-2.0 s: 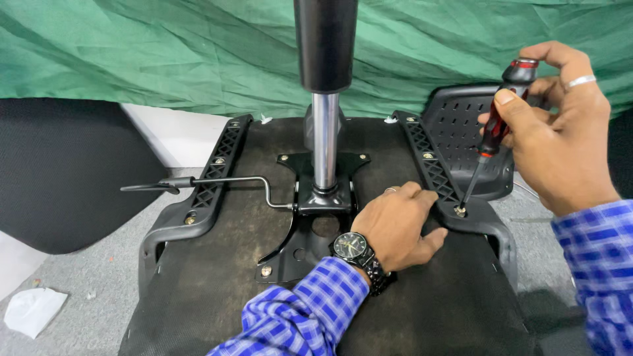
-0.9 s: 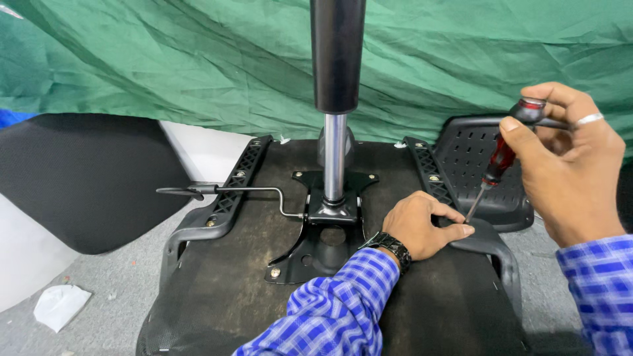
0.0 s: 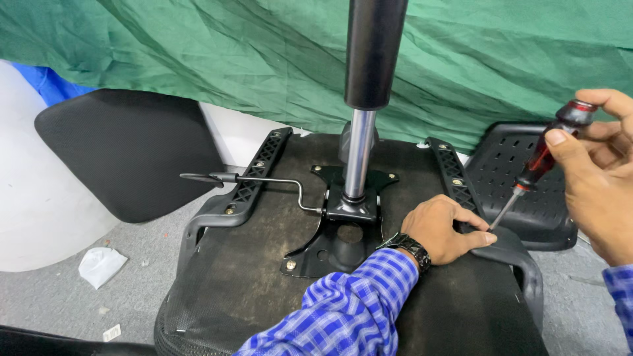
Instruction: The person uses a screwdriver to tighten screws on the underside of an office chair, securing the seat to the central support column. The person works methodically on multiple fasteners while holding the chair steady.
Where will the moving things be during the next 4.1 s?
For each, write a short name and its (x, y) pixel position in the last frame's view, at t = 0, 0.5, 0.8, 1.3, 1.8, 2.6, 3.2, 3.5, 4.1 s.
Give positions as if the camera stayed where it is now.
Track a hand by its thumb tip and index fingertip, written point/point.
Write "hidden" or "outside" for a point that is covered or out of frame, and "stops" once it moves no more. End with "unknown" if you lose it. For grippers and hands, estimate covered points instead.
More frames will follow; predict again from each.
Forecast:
red and black screwdriver: (537, 165) (542, 172) (539, 170) (540, 172) (540, 173) (557, 180) (550, 176) (531, 170) (543, 170)
right hand: (556, 138)/(585, 103) (557, 141)/(593, 104) (558, 144)/(584, 117) (555, 148)/(586, 119) (546, 148)/(580, 125) (562, 149)/(563, 163) (552, 148)/(597, 114) (547, 142)/(570, 102) (569, 137)/(592, 105)

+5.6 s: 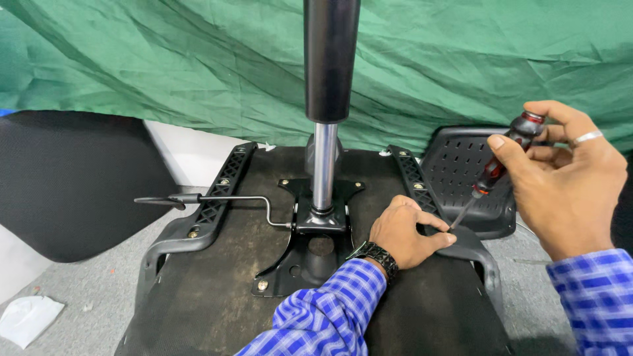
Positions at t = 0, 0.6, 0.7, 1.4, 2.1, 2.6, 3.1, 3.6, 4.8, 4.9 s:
right hand: (497, 138)/(529, 106) (497, 141)/(513, 108) (502, 147)/(512, 114) (485, 147)/(508, 110) (492, 147)/(516, 107) (509, 147)/(529, 108) (519, 147)/(545, 115) (525, 153)/(545, 114) (487, 146)/(531, 113) (491, 147)/(534, 113)

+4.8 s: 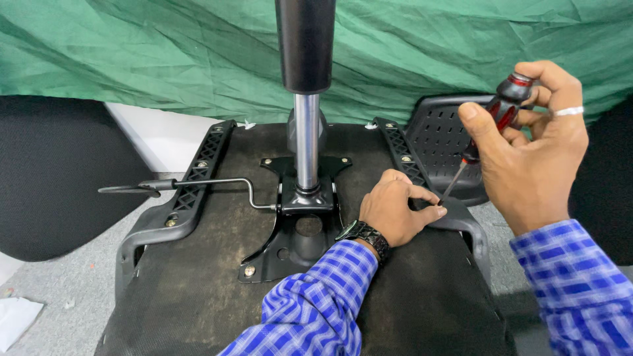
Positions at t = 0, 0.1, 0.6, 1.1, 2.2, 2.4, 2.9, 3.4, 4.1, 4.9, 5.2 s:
red and black screwdriver: (480, 141) (482, 142) (486, 141) (483, 141) (511, 131) (526, 145) (497, 243) (469, 259) (461, 251) (450, 246) (450, 230)
brass screw: (439, 204) (439, 204) (440, 203) (440, 203) (439, 198) (440, 209) (448, 192) (450, 195) (441, 190) hidden hidden
left hand: (443, 213)/(434, 202) (443, 213)/(434, 203) (442, 213)/(436, 203) (444, 213)/(436, 203) (443, 206)/(428, 205) (441, 198)/(428, 201) (444, 192)/(443, 192) (440, 187)/(444, 193) (439, 182)/(438, 187) (445, 172)/(442, 177) (441, 166)/(450, 181)
right hand: (475, 108)/(521, 69) (479, 109)/(524, 70) (485, 106)/(527, 75) (487, 111)/(529, 81) (525, 113)/(591, 68) (545, 119)/(613, 78) (471, 191)/(500, 168) (439, 205)/(449, 206) (448, 191)/(441, 206) (430, 187)/(426, 205) (449, 170)/(438, 193)

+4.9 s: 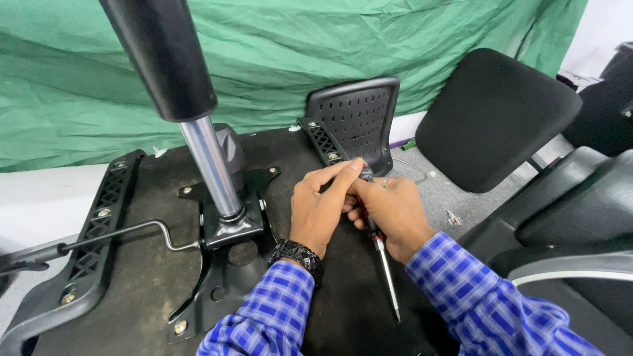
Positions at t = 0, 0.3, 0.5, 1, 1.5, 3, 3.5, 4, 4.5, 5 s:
red and black screwdriver: (377, 232) (374, 218) (347, 206) (318, 210) (323, 213) (305, 210) (308, 202) (331, 197) (366, 97) (340, 101)
brass screw: hidden hidden hidden (358, 182) (445, 223) hidden hidden hidden hidden hidden
left hand: (354, 165)/(354, 168) (349, 161)/(363, 170) (338, 156)/(362, 179) (323, 156)/(331, 172) (353, 183)/(343, 182) (294, 169)/(303, 184) (300, 167)/(316, 173) (328, 158)/(346, 168) (327, 180)/(308, 161) (345, 192)/(338, 176)
right hand: (346, 181)/(347, 200) (359, 161)/(355, 185) (342, 154)/(345, 184) (363, 187)/(358, 178) (448, 230)/(441, 219) (380, 209)/(380, 207) (343, 195)/(344, 188) (330, 193)/(346, 154) (358, 108)/(419, 51) (334, 109)/(370, 46)

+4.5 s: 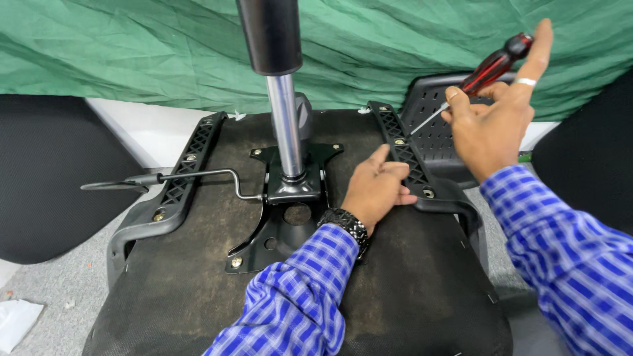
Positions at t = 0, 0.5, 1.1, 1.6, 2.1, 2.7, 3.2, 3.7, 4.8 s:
red and black screwdriver: (470, 87) (438, 89) (427, 81) (434, 82) (436, 83) (436, 83) (433, 85) (434, 82) (432, 77)
left hand: (405, 168)/(390, 147) (422, 184)/(418, 167) (421, 181)/(418, 168) (420, 181)/(417, 168) (420, 179)/(418, 167) (415, 177)/(413, 167) (418, 180)/(416, 169) (414, 178)/(413, 165) (386, 151)/(385, 136)
right hand: (457, 99)/(552, 40) (430, 96)/(490, 30) (425, 57)/(453, 19) (439, 54)/(461, 21) (448, 58)/(467, 20) (450, 54)/(468, 26) (447, 54)/(462, 21) (442, 57)/(463, 18) (440, 49)/(457, 12)

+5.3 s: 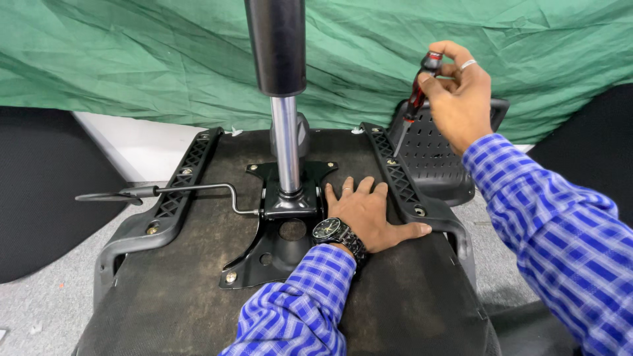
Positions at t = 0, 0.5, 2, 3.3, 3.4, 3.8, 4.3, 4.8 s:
left hand: (427, 235)/(377, 191) (428, 236)/(378, 190) (430, 233)/(402, 183) stops
right hand: (422, 77)/(433, 48) (414, 81)/(427, 48) (407, 82)/(423, 52) (436, 82)/(453, 54) (433, 80)/(448, 49) (422, 77)/(442, 50) (417, 78)/(434, 53) (421, 80)/(433, 53)

